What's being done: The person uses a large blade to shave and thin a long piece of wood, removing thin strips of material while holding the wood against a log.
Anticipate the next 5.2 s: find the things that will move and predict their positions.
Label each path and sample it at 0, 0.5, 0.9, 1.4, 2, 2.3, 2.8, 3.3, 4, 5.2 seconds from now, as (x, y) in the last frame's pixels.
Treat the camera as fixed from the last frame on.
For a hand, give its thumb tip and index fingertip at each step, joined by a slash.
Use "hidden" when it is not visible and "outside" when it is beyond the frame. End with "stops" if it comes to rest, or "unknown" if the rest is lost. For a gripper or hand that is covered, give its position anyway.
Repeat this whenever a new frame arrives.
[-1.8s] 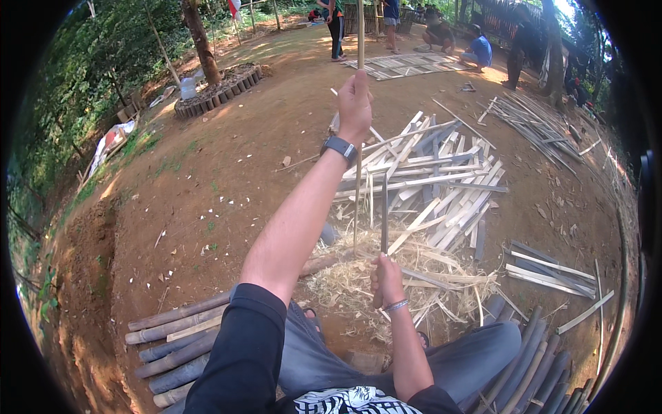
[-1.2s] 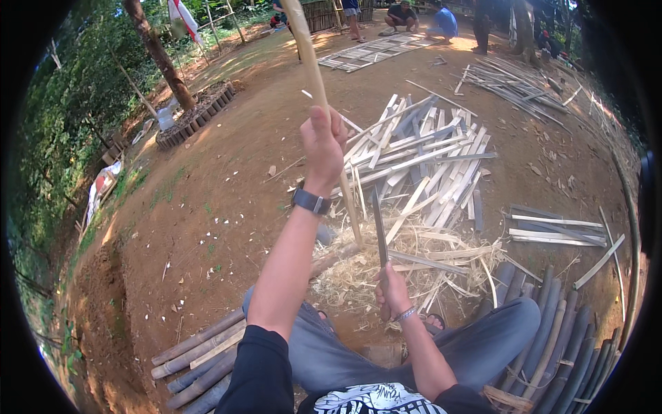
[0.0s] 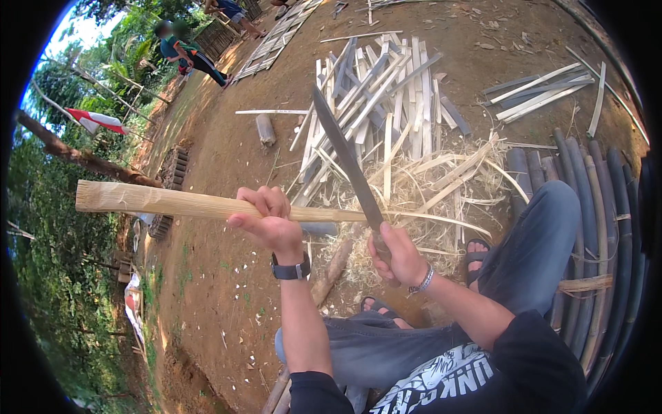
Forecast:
long bamboo slat: (230, 208) (262, 167) (261, 173) (259, 183) (251, 201) (257, 192) (263, 185) (284, 177) (280, 168) (235, 129)
machete: (350, 166) (370, 211) (368, 197) (372, 204) (344, 161) (340, 173) (363, 214) (339, 172) (346, 166) (368, 170)
left hand: (225, 220)/(260, 213) (265, 190)/(298, 187) (265, 186)/(295, 188) (264, 189)/(293, 188) (227, 207)/(265, 202) (224, 196)/(262, 193) (216, 182)/(255, 180) (213, 170)/(249, 175) (216, 154)/(248, 161) (231, 129)/(261, 143)
right hand: (386, 221)/(375, 257) (395, 239)/(395, 267) (396, 235)/(399, 268) (394, 234)/(397, 268) (380, 220)/(384, 260) (377, 213)/(381, 250) (377, 235)/(387, 262) (369, 221)/(377, 252) (372, 195)/(377, 229) (389, 201)/(389, 229)

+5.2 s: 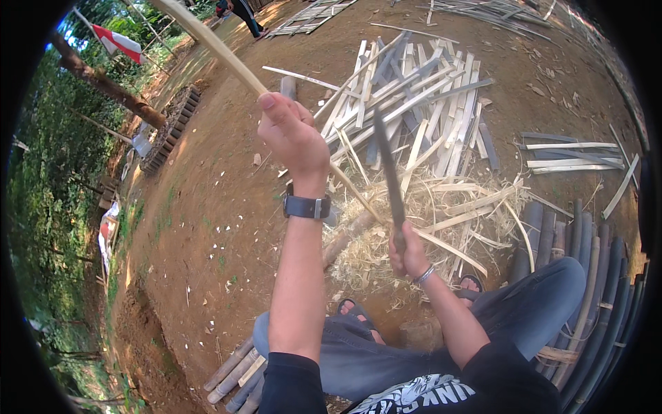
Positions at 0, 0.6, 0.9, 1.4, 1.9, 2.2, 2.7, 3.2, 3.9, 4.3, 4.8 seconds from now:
long bamboo slat: (264, 95) (309, 100) (295, 117) (299, 115) (292, 203) (295, 230) (273, 237) (276, 233) (276, 225) (284, 220) (280, 215)
machete: (391, 181) (382, 215) (429, 113) (397, 160) (367, 225) (364, 221) (305, 233) (323, 230) (359, 237) (370, 232) (364, 235)
left hand: (260, 94)/(291, 122) (296, 73)/(326, 102) (275, 72)/(304, 98) (276, 67)/(304, 98) (198, 201)/(247, 199) (181, 247)/(230, 236) (164, 254)/(208, 245) (167, 251)/(214, 238) (170, 233)/(217, 227) (170, 227)/(221, 219) (177, 219)/(225, 213)
right hand: (403, 221)/(393, 250) (399, 232)/(393, 255) (433, 188)/(404, 219) (406, 214)/(395, 244) (376, 258)/(382, 284) (363, 251)/(374, 276) (334, 269)/(351, 291) (342, 267)/(355, 292) (351, 266)/(365, 286) (355, 278)/(361, 284) (358, 278)/(361, 283)

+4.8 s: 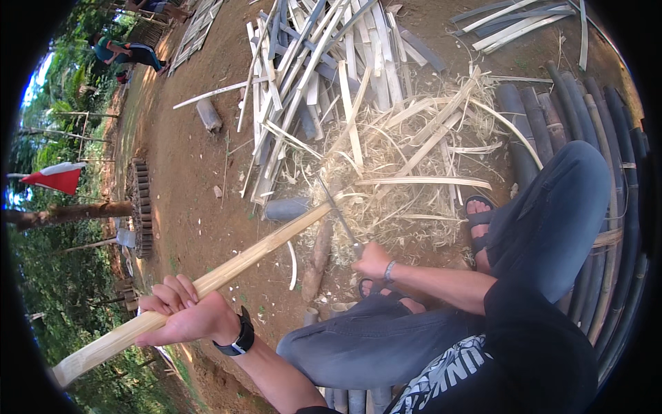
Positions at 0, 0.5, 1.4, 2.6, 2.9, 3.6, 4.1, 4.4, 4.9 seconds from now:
long bamboo slat: (215, 278) (213, 272) (217, 279) (188, 349) (186, 344) (174, 343) (168, 334) (172, 310) (162, 319)
machete: (339, 215) (339, 207) (291, 240) (323, 235) (324, 239) (323, 242) (325, 231) (240, 258) (251, 262)
left hand: (137, 343)/(167, 311) (137, 343)/(168, 309) (137, 344)/(168, 312) outside/(150, 386) (131, 401)/(150, 374) (128, 392)/(146, 365) (119, 384)/(141, 355) (121, 364)/(148, 336) (119, 373)/(137, 344)
right hand: (356, 261)/(363, 264) (357, 258)/(365, 258) (345, 271)/(348, 269) (348, 277)/(359, 276) (344, 283)/(357, 286) (347, 277)/(354, 276) (350, 271)/(354, 268) (304, 305)/(310, 295) (301, 304)/(311, 300)

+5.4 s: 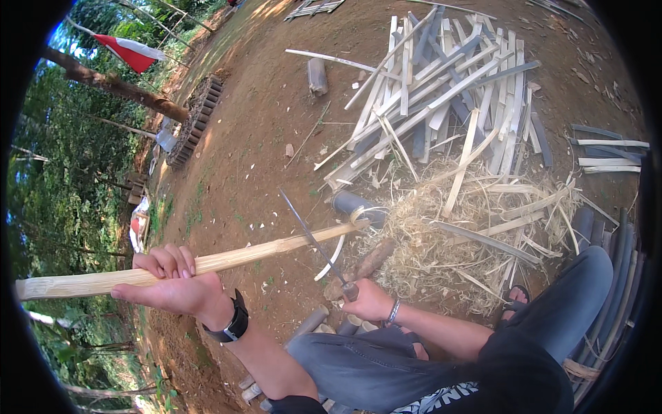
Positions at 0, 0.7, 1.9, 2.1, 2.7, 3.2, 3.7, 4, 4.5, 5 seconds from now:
long bamboo slat: (205, 265) (209, 307) (233, 272) (240, 274) (230, 272) (249, 273) (282, 268) (283, 266) (291, 259) (279, 266)
machete: (313, 242) (333, 266) (379, 269) (384, 264) (384, 260) (384, 267) (381, 259) (337, 257) (390, 253) (342, 265)
left hand: (112, 297)/(157, 278) (111, 331)/(154, 319) (217, 249)/(248, 273) (217, 248)/(249, 274) (215, 245)/(249, 274) (219, 247)/(249, 275) (217, 247)/(248, 274) (216, 247)/(248, 274) (221, 237)/(251, 266) (213, 247)/(245, 272)
right hand: (345, 306)/(354, 305) (362, 324)/(371, 326) (377, 313)/(382, 320) (383, 308)/(390, 312) (384, 304)/(385, 306) (380, 303)/(386, 307) (376, 303)/(380, 301) (369, 314)/(373, 309) (385, 291)/(389, 296) (371, 317)/(372, 312)

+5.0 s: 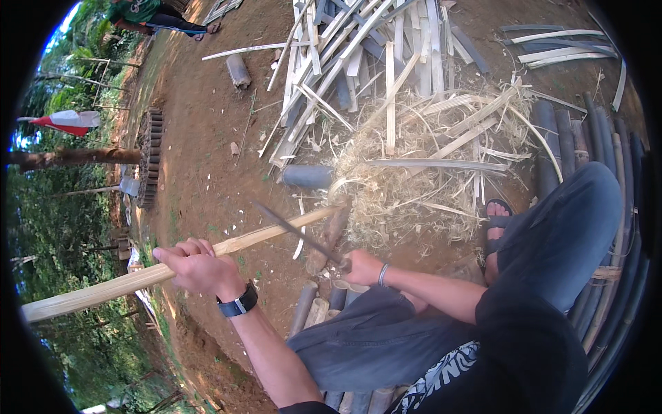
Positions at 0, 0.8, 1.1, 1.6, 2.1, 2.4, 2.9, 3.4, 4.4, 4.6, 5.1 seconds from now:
long bamboo slat: (212, 250) (209, 257) (211, 259) (196, 267) (169, 294) (167, 309) (139, 299) (137, 216) (136, 241) (140, 241) (146, 228)
machete: (301, 235) (352, 226) (274, 236) (241, 252) (333, 155) (322, 120) (267, 85) (326, 3) (305, 17) (302, 21) (305, 31)
left hand: (153, 252)/(184, 265) (152, 259)/(180, 271) (153, 261)/(187, 275) (157, 263)/(186, 271) (116, 316)/(130, 297) (102, 353)/(117, 324) (87, 325)/(111, 300) (72, 195)/(106, 183) (62, 231)/(95, 225) (61, 229)/(95, 224) (61, 212)/(91, 207)
right hand: (347, 277)/(348, 272) (363, 261)/(371, 265) (330, 285)/(337, 280) (319, 287)/(326, 280) (382, 209)/(389, 207) (434, 132)/(437, 125) (386, 116)/(395, 99) (408, 79)/(421, 87) (375, 79)/(387, 108) (375, 81)/(387, 110) (378, 85)/(389, 118)

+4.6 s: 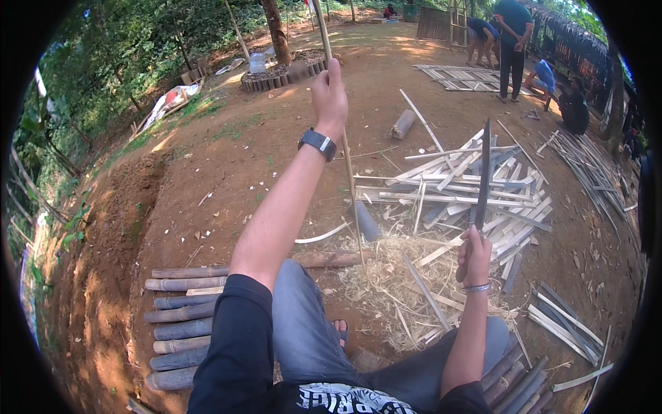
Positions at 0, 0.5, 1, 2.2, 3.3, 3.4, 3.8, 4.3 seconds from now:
long bamboo slat: (343, 132) (353, 136) (306, 146) (274, 271) (295, 269) (297, 267) (305, 266) (309, 260)
machete: (484, 181) (480, 184) (353, 218) (305, 257) (317, 262) (312, 259) (309, 256) (320, 262)
left hand: (334, 60)/(338, 89) (347, 60)/(348, 84) (267, 92)/(284, 114) (153, 275)/(189, 269) (169, 289)/(206, 280) (170, 283)/(207, 276) (172, 287)/(212, 276) (167, 270)/(204, 263)
right hand: (475, 226)/(464, 239) (474, 228)/(461, 242) (363, 260)/(348, 283) (321, 292)/(324, 312) (338, 299)/(336, 312) (332, 299)/(331, 313) (335, 294)/(336, 315) (342, 291)/(345, 313)

